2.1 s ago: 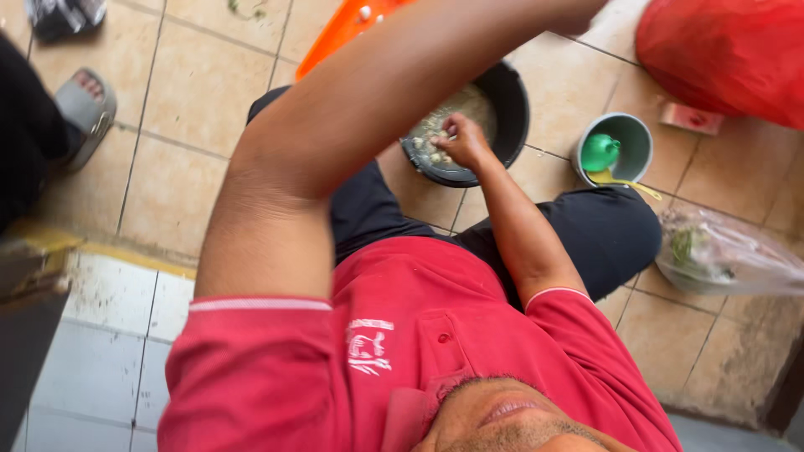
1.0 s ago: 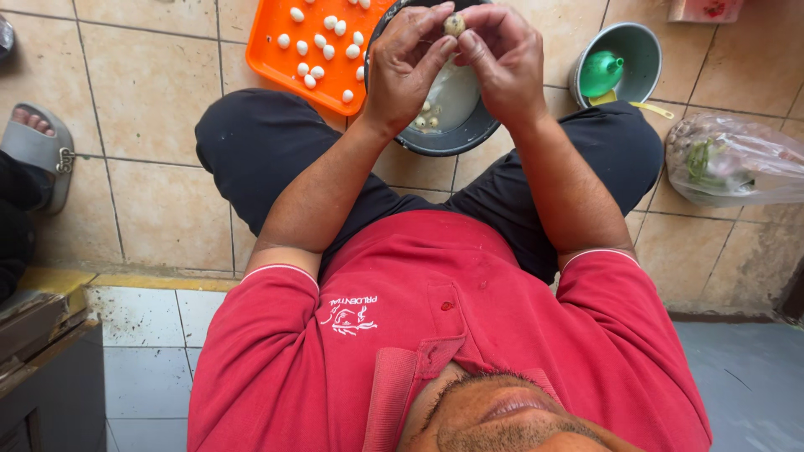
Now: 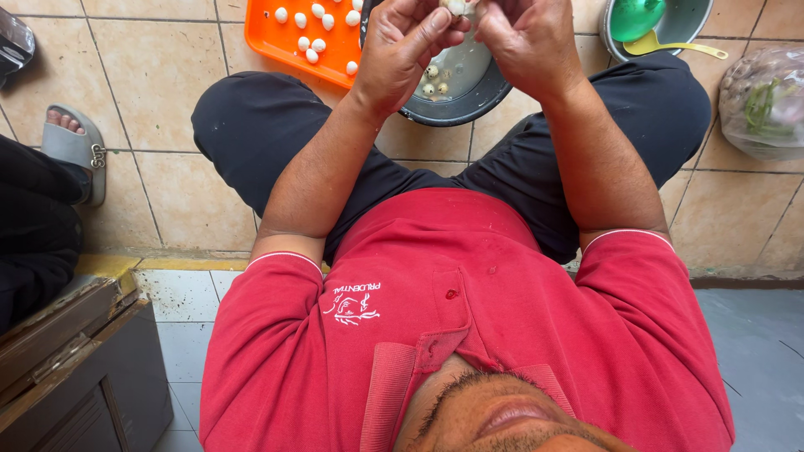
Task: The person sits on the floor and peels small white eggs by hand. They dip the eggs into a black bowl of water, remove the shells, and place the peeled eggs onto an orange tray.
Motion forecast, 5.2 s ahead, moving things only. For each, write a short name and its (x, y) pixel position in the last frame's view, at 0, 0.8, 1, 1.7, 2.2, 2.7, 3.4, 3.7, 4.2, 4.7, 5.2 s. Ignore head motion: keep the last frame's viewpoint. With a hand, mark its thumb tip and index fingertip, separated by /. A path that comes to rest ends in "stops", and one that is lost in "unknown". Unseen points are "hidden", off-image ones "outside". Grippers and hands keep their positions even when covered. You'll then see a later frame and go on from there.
small quail egg: (457, 6) (462, 23) (466, 23) (457, 10) (455, 0) (471, 19) (476, 12) (477, 9) (462, 20) (462, 28) (464, 21)
left hand: (440, 14)/(456, 0) (457, 32)/(463, 14) (454, 30)/(466, 9) (440, 14)/outside (443, 10)/outside (466, 39)/(462, 13) (490, 47)/(487, 25) (470, 20)/outside (464, 33)/outside (472, 42)/(465, 20) (460, 28)/(476, 3)
right hand: (483, 5)/(482, 14) (483, 15)/(477, 9) (482, 11)/(480, 11) outside (475, 13)/outside (486, 12)/(479, 3) outside outside outside (473, 20)/(472, 11) (487, 3)/(485, 9)

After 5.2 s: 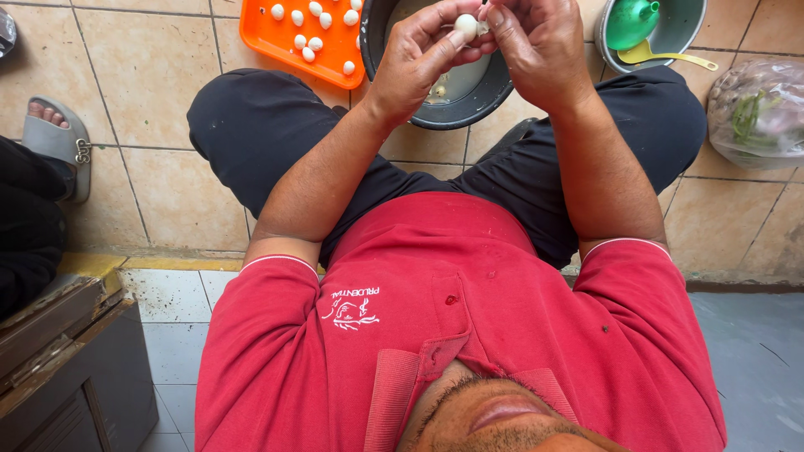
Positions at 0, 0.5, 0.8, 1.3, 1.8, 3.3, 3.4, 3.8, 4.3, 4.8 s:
small quail egg: (466, 26) (443, 4) (449, 18) (459, 20) (467, 17) (454, 30) (461, 31) (442, 13) hidden hidden
left hand: (462, 33)/(478, 8) (428, 1)/outside (442, 15)/outside (465, 26)/outside (465, 15)/outside (474, 32)/(473, 17) (481, 29)/(476, 17) (470, 6)/(457, 3) outside outside
right hand: (490, 9)/(488, 15) (487, 12)/outside (454, 33)/(464, 10) (474, 22)/(473, 8) outside unknown

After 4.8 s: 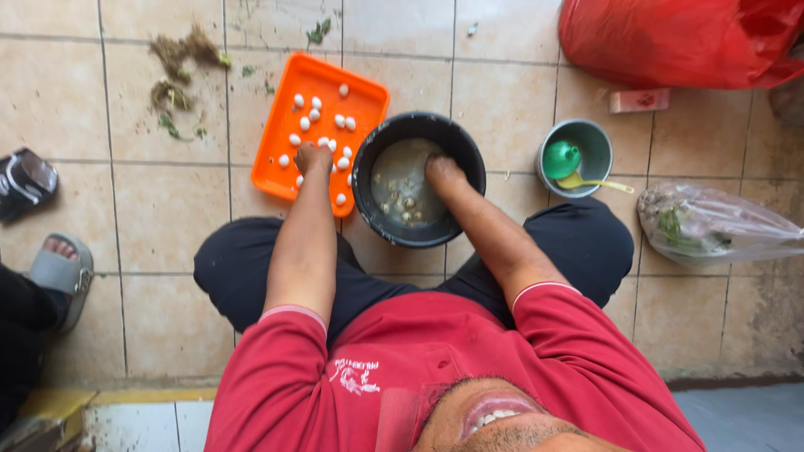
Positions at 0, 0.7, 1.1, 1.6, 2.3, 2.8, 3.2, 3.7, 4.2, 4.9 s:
left hand: (325, 129)/(311, 129) (409, 216)/(411, 191) (425, 183)/(430, 174) (449, 180)/(448, 171) (442, 177)/(442, 168) (434, 174)/(431, 164) (429, 176)/(428, 164) (430, 169)/(431, 157) (428, 168)/(430, 155) (420, 158)/(420, 147)
right hand: (425, 160)/(426, 152) (432, 210)/(416, 183) (422, 179)/(422, 172) (411, 192)/(395, 179) (400, 182)/(391, 168) (385, 200)/(384, 184) (379, 195)/(377, 179) (374, 207)/(367, 187) stops

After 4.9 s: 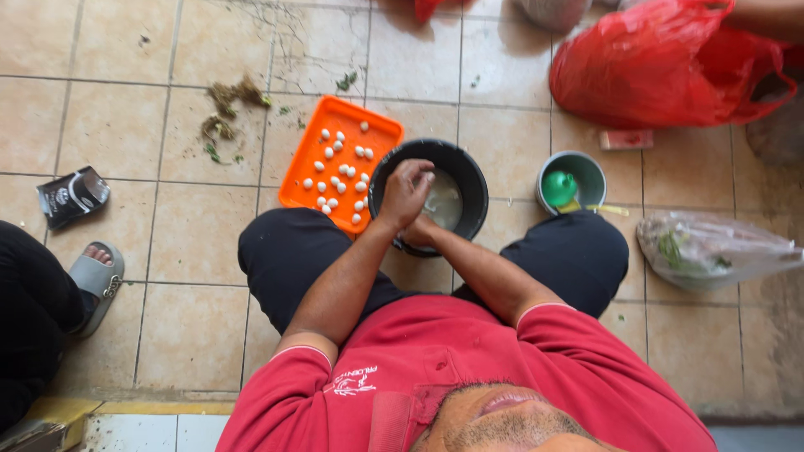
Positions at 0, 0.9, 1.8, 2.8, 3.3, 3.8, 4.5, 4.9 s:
speckled quail egg: hidden hidden (436, 157) (438, 165) (438, 164) (437, 173) (428, 166) (438, 176)
left hand: (430, 175)/(430, 166) (414, 156)/(412, 146) (434, 168)/(432, 152) (434, 173)/(435, 162) (435, 175)/(435, 161) (442, 187)/(438, 166) (423, 172)/(433, 156) (442, 189)/(441, 170)
right hand: (385, 223)/(382, 209) (402, 190)/(408, 185) (442, 163)/(443, 155) (446, 166)/(442, 162) (448, 163)/(444, 160) (444, 171)/(446, 165) (461, 176)/(456, 175) (450, 173)/(449, 171)

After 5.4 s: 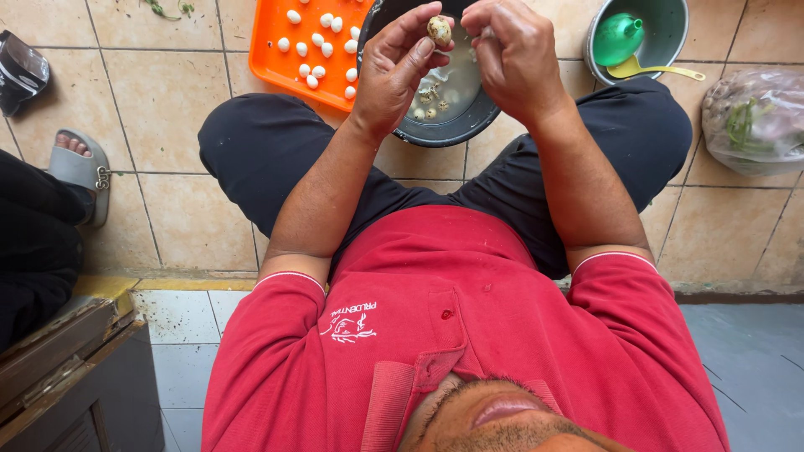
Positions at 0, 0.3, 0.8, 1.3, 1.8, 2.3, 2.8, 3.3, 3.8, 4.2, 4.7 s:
speckled quail egg: (440, 30) (443, 35) (447, 41) (443, 32) (447, 42) (432, 31) (449, 46) (452, 49) (450, 42) (437, 36) hidden
left hand: (430, 45)/(438, 8) (444, 56)/(441, 24) (448, 62)/(442, 33) (433, 50)/(437, 17) (449, 63)/(443, 35) (417, 38)/(436, 18) (444, 53)/(453, 31) (446, 59)/(450, 36) (437, 49)/(452, 25) (420, 33)/(435, 21) (447, 51)/(449, 47)
right hand: (473, 30)/(472, 28) (454, 43)/(457, 34) (462, 40)/(465, 36) (460, 42)/(459, 36) (463, 38)/(463, 39) (475, 25)/(473, 27) (468, 38)/(462, 35) (465, 39)/(468, 38) (467, 36)/(464, 34) (466, 30)/(465, 26) (458, 46)/(454, 42)

